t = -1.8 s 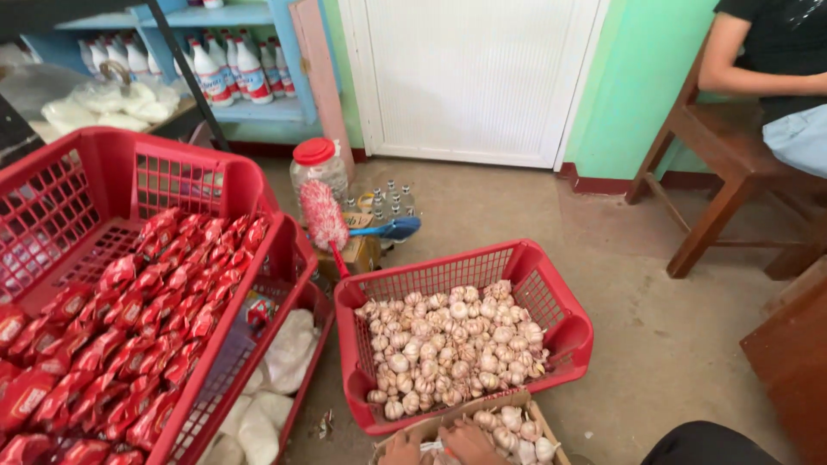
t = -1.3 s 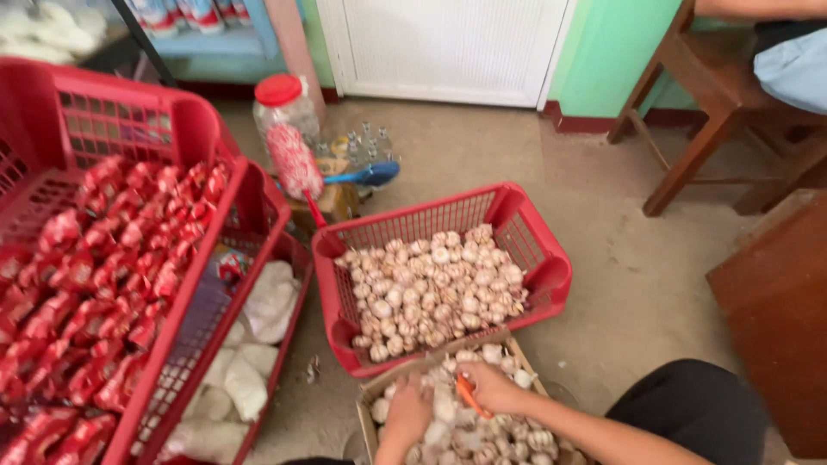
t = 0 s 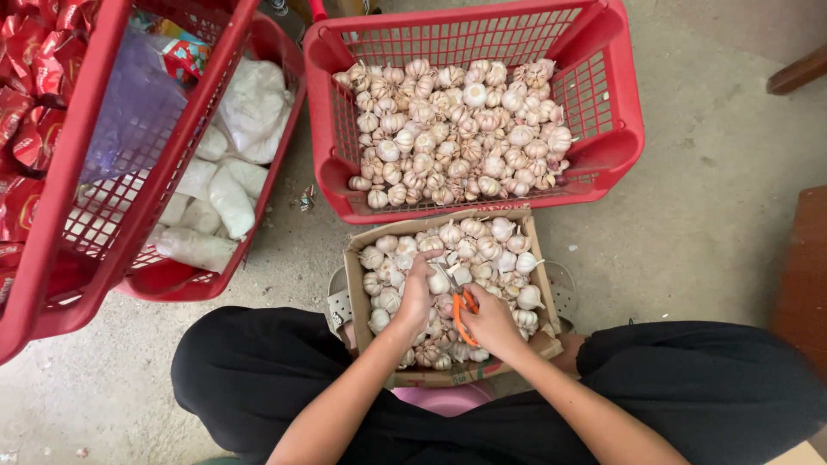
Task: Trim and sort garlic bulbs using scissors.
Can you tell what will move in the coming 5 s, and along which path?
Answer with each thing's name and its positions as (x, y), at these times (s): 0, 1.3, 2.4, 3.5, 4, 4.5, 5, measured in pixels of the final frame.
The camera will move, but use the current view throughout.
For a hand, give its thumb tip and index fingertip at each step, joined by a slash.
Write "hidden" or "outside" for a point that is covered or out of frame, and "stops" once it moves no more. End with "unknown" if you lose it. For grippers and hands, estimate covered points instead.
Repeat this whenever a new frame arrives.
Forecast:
orange-handled scissors: (460, 301) (459, 303) (461, 302) (474, 287) (473, 276) (487, 262) (500, 261)
white garlic bulb: (438, 282) (440, 292) (440, 287) (436, 285) (452, 276) (464, 289) (467, 272)
left hand: (428, 267)/(442, 253) (436, 267)/(440, 268) (438, 264)/(444, 263) (439, 272)/(444, 272) (460, 283)/(457, 267) (481, 292)/(472, 282) (483, 283)/(474, 261)
right hand: (457, 308)/(462, 296) (450, 312)/(462, 314) (440, 315)/(465, 315) (476, 298)/(485, 284) (472, 296)/(475, 267) (478, 278)/(492, 251) (487, 282)/(500, 255)

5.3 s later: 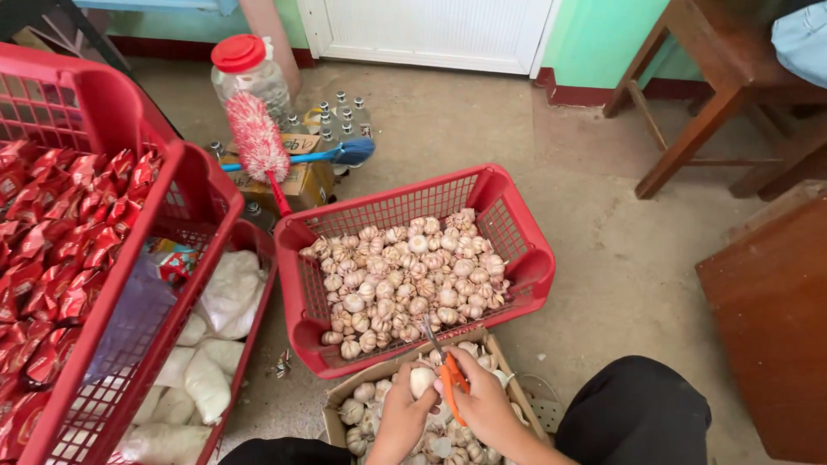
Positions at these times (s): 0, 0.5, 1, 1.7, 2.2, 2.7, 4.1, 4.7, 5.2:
orange-handled scissors: (445, 359) (439, 356) (445, 368) (436, 394) (426, 399) (416, 401) (425, 415) (434, 406) (426, 412)
white garlic bulb: (421, 380) (422, 381) (420, 395) (389, 375) (364, 365) (365, 372) (390, 405) (382, 364) (390, 377)
left hand: (436, 384)/(429, 371) (441, 382)/(428, 368) (436, 400)/(428, 381) (386, 371)/(387, 355) (377, 371)/(366, 351) (368, 365)/(362, 361) (381, 390)/(389, 392) (370, 363)/(378, 353) (373, 371)/(384, 359)
right hand: (438, 380)/(445, 352) (437, 378)/(445, 349) (438, 395)/(437, 366) (444, 411)/(438, 385) (430, 419)/(430, 389) (423, 425)/(418, 382) (425, 414)/(423, 421) (442, 396)/(423, 415) (424, 430)/(423, 416)

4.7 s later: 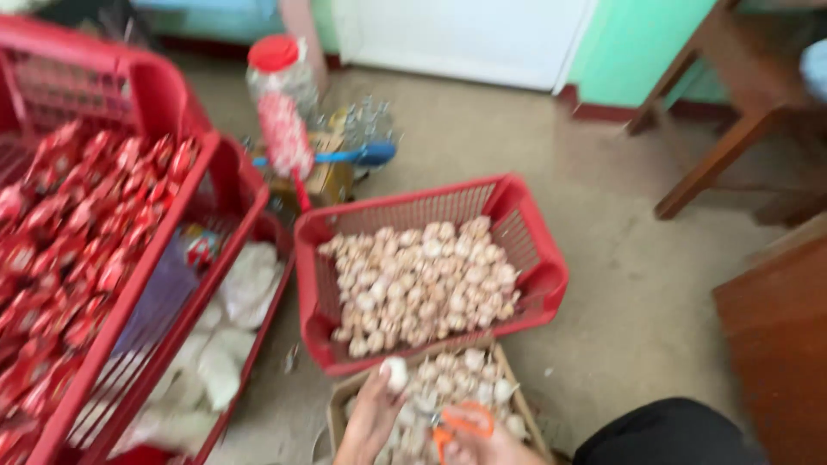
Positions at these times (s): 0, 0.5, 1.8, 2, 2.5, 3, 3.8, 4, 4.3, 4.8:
orange-handled scissors: (447, 421) (438, 426) (437, 426) (433, 424) (436, 427) (444, 423) (435, 418) (431, 425) (435, 431) (432, 434)
white garlic bulb: (394, 375) (402, 389) (403, 399) (401, 398) (404, 399) (403, 386) (395, 390) (390, 392) (403, 401) (396, 401)
left hand: (383, 374)/(390, 363) (385, 381)/(397, 370) (398, 386)/(394, 378) (396, 379)/(397, 382) (394, 378)/(405, 373) (399, 382)/(401, 378) (398, 382)/(395, 377) (392, 380)/(388, 379) (389, 381)/(399, 383) (383, 386)/(397, 372)
right hand: (455, 411)/(435, 430) (435, 445)/(434, 430) (440, 446)/(437, 412) (438, 446)/(432, 415) (434, 445)/(430, 424) (448, 413)/(438, 430) (437, 437)/(434, 405) (431, 447)/(431, 411) (433, 442)/(424, 424) (426, 453)/(424, 426)

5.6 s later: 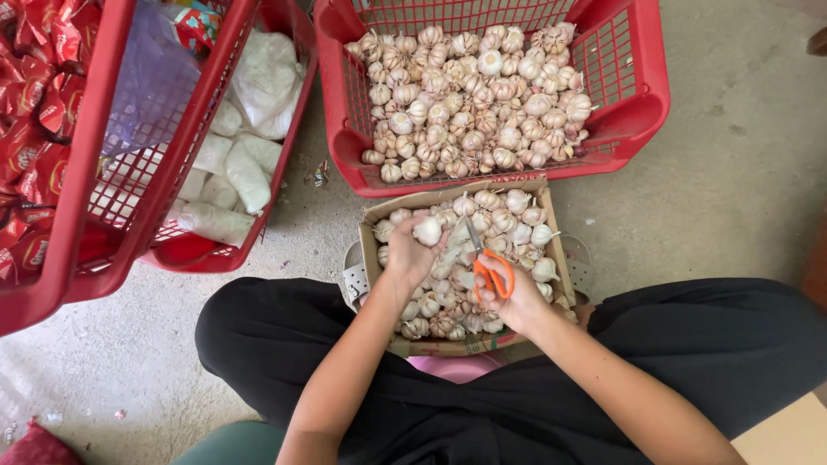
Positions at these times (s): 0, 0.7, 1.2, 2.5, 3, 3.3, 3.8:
orange-handled scissors: (482, 256) (476, 258) (473, 261) (460, 278) stops
white garlic bulb: (426, 230) (437, 219) (431, 217) (445, 259) stops
left hand: (420, 218)/(428, 213) (432, 209)/(437, 201) (414, 204)/(431, 199) (442, 240)/(445, 245) (435, 235)/(448, 239) (430, 236)/(450, 240) (431, 242)/(447, 250)
right hand: (482, 260)/(472, 264) (469, 268)/(463, 260) (468, 271)/(461, 268) (464, 282)/(458, 278) (455, 278)/(457, 275) (461, 280)/(460, 275) (459, 279)/(454, 288)

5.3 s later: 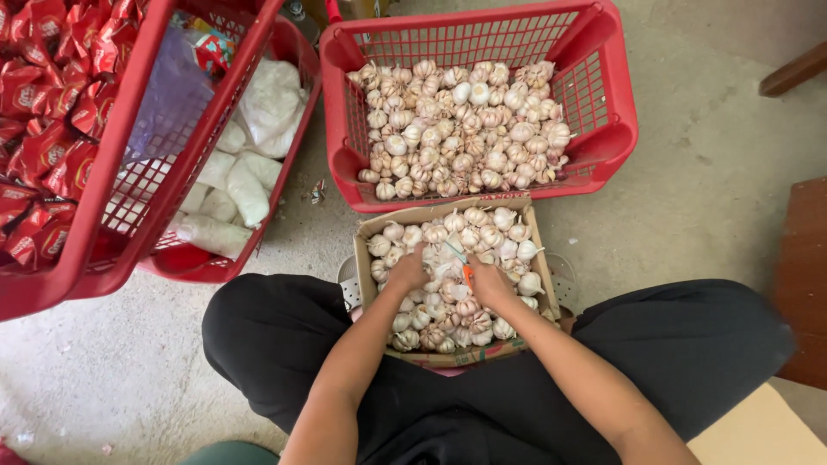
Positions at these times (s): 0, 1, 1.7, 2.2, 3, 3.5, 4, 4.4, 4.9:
orange-handled scissors: (465, 266) (492, 230) (468, 246) (469, 252) (469, 256) (460, 250) (460, 241) (472, 271) (470, 248)
cream garlic bulb with pink streaks: hidden (464, 233) (426, 223) (423, 222) (430, 221) (429, 217) (414, 210) (403, 200) (416, 200)
left hand: (430, 278)/(425, 243) (472, 252)/(474, 220) (432, 232)/(427, 207) (424, 232)/(430, 207) (428, 234)/(433, 207) (429, 229)/(428, 201) (430, 215)/(413, 209) (417, 210)/(402, 178) (418, 206)/(415, 182)
right hand: (474, 278)/(469, 255) (477, 245)/(490, 212) (472, 260)/(473, 225) (475, 268)/(471, 233) (463, 270)/(461, 244) (462, 263)/(455, 263) (463, 254)/(451, 251) (470, 286)/(476, 262) (475, 265)/(471, 231)

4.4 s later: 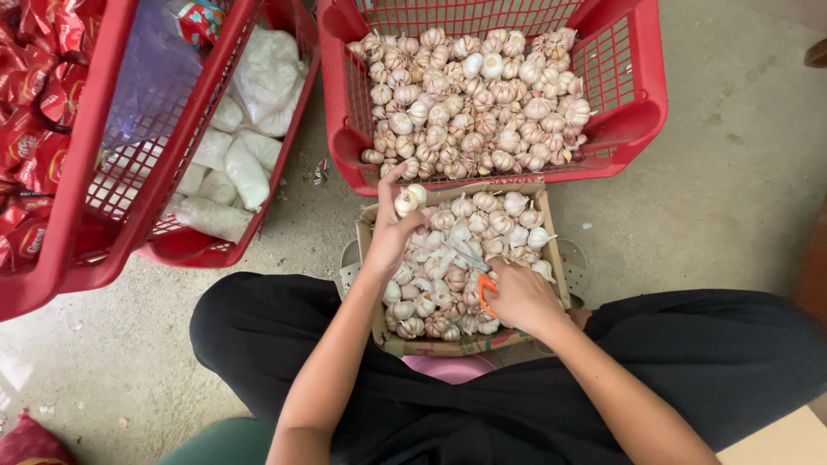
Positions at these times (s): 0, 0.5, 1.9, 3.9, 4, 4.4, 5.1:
orange-handled scissors: (485, 274) (484, 253) (484, 253) hidden (497, 227) (490, 249) (496, 244)
cream garlic bulb with pink streaks: (410, 199) (424, 197) (441, 207) hidden hidden (467, 258) (449, 246)
left hand: (425, 211)/(408, 174) (426, 205)/(423, 177) (446, 223)/(444, 192) (475, 228)/(476, 230) (478, 230)/(481, 232) (470, 242)/(479, 248) (450, 222)/(457, 236)
right hand: (482, 291)/(489, 264) (488, 273)/(485, 234) (481, 269)/(479, 243) unknown

